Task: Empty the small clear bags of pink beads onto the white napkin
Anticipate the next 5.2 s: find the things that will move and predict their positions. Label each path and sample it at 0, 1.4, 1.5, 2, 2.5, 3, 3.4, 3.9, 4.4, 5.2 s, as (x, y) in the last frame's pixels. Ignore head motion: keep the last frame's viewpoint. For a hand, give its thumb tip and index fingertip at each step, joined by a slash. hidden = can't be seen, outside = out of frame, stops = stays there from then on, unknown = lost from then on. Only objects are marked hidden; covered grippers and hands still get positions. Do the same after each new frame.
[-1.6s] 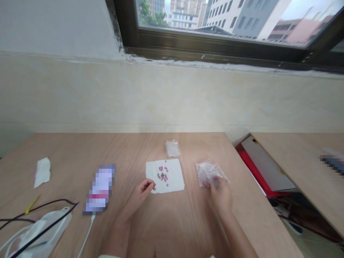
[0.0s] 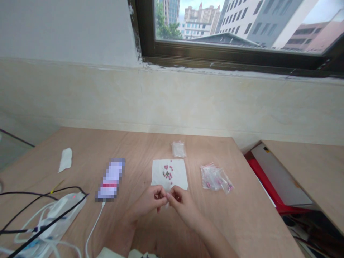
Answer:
small clear zip bag: (168, 198) (161, 187) (158, 183) (156, 182) (158, 179) (161, 180) (162, 179) (167, 184) (170, 196) (172, 205)
left hand: (170, 198)/(163, 202) (156, 186)/(154, 191) (153, 184)/(150, 189) (151, 183)/(150, 184) (152, 179)/(151, 185) (156, 176)/(155, 183) (158, 176)/(155, 183) (160, 198)/(161, 198) (164, 183)/(162, 187) (171, 186)/(167, 194)
right hand: (165, 194)/(170, 201) (169, 181)/(171, 180) (169, 182)/(170, 183) (166, 184)/(167, 187) (167, 181)/(169, 184) (167, 180)/(169, 183) (168, 180)/(169, 183) (175, 176)/(174, 176) (175, 181)/(176, 179) (171, 186)/(172, 190)

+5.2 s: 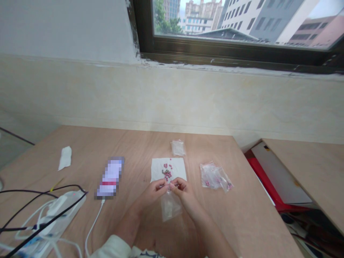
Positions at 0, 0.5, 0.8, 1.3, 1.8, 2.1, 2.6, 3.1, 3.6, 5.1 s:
small clear zip bag: (170, 204) (172, 200) (175, 175) (178, 147) stops
small clear zip bag: hidden hidden (224, 180) (220, 173) (229, 177) (177, 193) (171, 197) (166, 193) (167, 200) (154, 180)
left hand: (170, 185)/(166, 193) (165, 181)/(162, 187) (156, 174)/(159, 175) (155, 180)/(156, 182) (155, 182)/(157, 184) (165, 189)/(168, 188) (167, 198)/(167, 200) (168, 199)/(162, 202) (169, 199)/(164, 203) (149, 181)/(148, 185)
right hand: (170, 184)/(171, 189) (175, 181)/(175, 186) (178, 170)/(179, 176) (211, 171)/(220, 167) (236, 180)/(234, 177) (185, 189)/(182, 191) (175, 191)/(174, 189) (165, 194)/(169, 202) (169, 198)/(173, 204) (162, 182)/(165, 185)

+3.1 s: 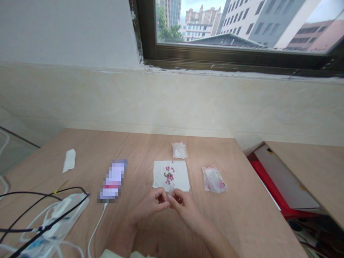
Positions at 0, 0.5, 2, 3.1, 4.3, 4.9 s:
small clear zip bag: (169, 195) (171, 203) (157, 183) (158, 181) (159, 180) (171, 189)
left hand: (171, 202)/(164, 205) (172, 202)/(166, 206) (151, 184)/(150, 188) (152, 180)/(151, 180) (152, 181)/(150, 180) (165, 178)/(165, 182)
right hand: (167, 197)/(172, 205) (171, 200)/(176, 207) (164, 185)/(167, 188) (167, 183)/(169, 186) (169, 180)/(170, 179) (178, 176)/(177, 176)

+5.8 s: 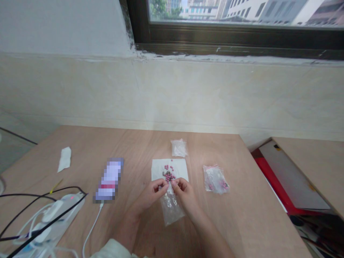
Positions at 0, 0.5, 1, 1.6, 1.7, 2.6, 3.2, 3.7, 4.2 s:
small clear zip bag: (171, 206) (173, 203) (179, 148) stops
small clear zip bag: hidden (218, 180) (218, 180) (216, 181) (218, 182) (170, 202) (165, 201) (164, 203) (164, 199)
left hand: (170, 186)/(167, 193) (166, 185)/(161, 192) (155, 180)/(156, 187) (158, 183)/(158, 190) (157, 183)/(157, 189) (167, 196)/(166, 199) (170, 197)/(165, 202) (162, 199)/(158, 203) (157, 191)/(161, 194)
right hand: (172, 181)/(174, 188) (175, 183)/(176, 190) (185, 144)/(186, 146) (217, 178)/(215, 176) (224, 179)/(220, 176) (177, 187)/(176, 188) (167, 194)/(172, 203) (169, 197)/(170, 202) (168, 187)/(165, 187)

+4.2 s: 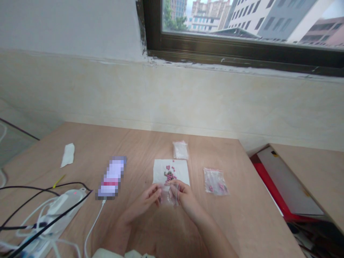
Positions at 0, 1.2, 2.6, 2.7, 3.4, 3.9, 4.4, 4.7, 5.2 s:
small clear zip bag: (169, 195) (158, 182) (162, 180) (163, 180) (172, 186) (173, 203) (176, 206) (179, 207) (182, 174)
left hand: (161, 189)/(163, 192) (153, 182)/(149, 185) (157, 172)/(155, 177) (157, 174)/(157, 179) (160, 188)/(164, 182) (170, 187)/(168, 193) (175, 191)/(172, 198) (176, 190)/(173, 197) (163, 179)/(165, 183)
right hand: (171, 185)/(168, 186) (168, 183)/(168, 186) (169, 181)/(170, 185) (169, 181)/(171, 185) (184, 180)/(182, 182) (180, 186)/(183, 191) (177, 188)/(180, 192) (179, 188)/(181, 193) (185, 171)/(186, 178)

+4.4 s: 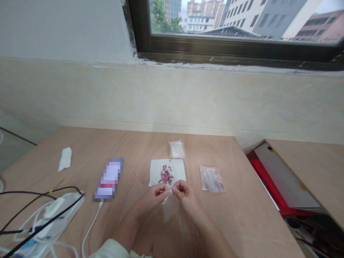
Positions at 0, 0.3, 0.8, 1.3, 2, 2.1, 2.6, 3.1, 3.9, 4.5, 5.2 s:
small clear zip bag: (171, 204) (173, 205) (178, 173) (176, 150) stops
small clear zip bag: (213, 180) (213, 180) (213, 180) (210, 177) (177, 202) (176, 203) (173, 202) (167, 201) (166, 201) (161, 193) (153, 183)
left hand: (170, 190)/(167, 197) (171, 189)/(168, 196) (158, 178)/(161, 183) (157, 181)/(158, 186) (168, 199)/(170, 200) (166, 199)/(170, 195) (167, 198)/(166, 201) (169, 200)/(164, 204) (163, 199)/(167, 188) (155, 187)/(156, 188) (147, 182)/(145, 183)
right hand: (171, 187)/(175, 191) (173, 187)/(176, 192) (180, 170)/(181, 177) (209, 174)/(214, 169) (180, 194)/(180, 201) (178, 194)/(178, 202) (180, 189)/(183, 190) (167, 197)/(172, 205) (171, 202)/(172, 203) (168, 183)/(169, 185) (165, 182)/(166, 187)

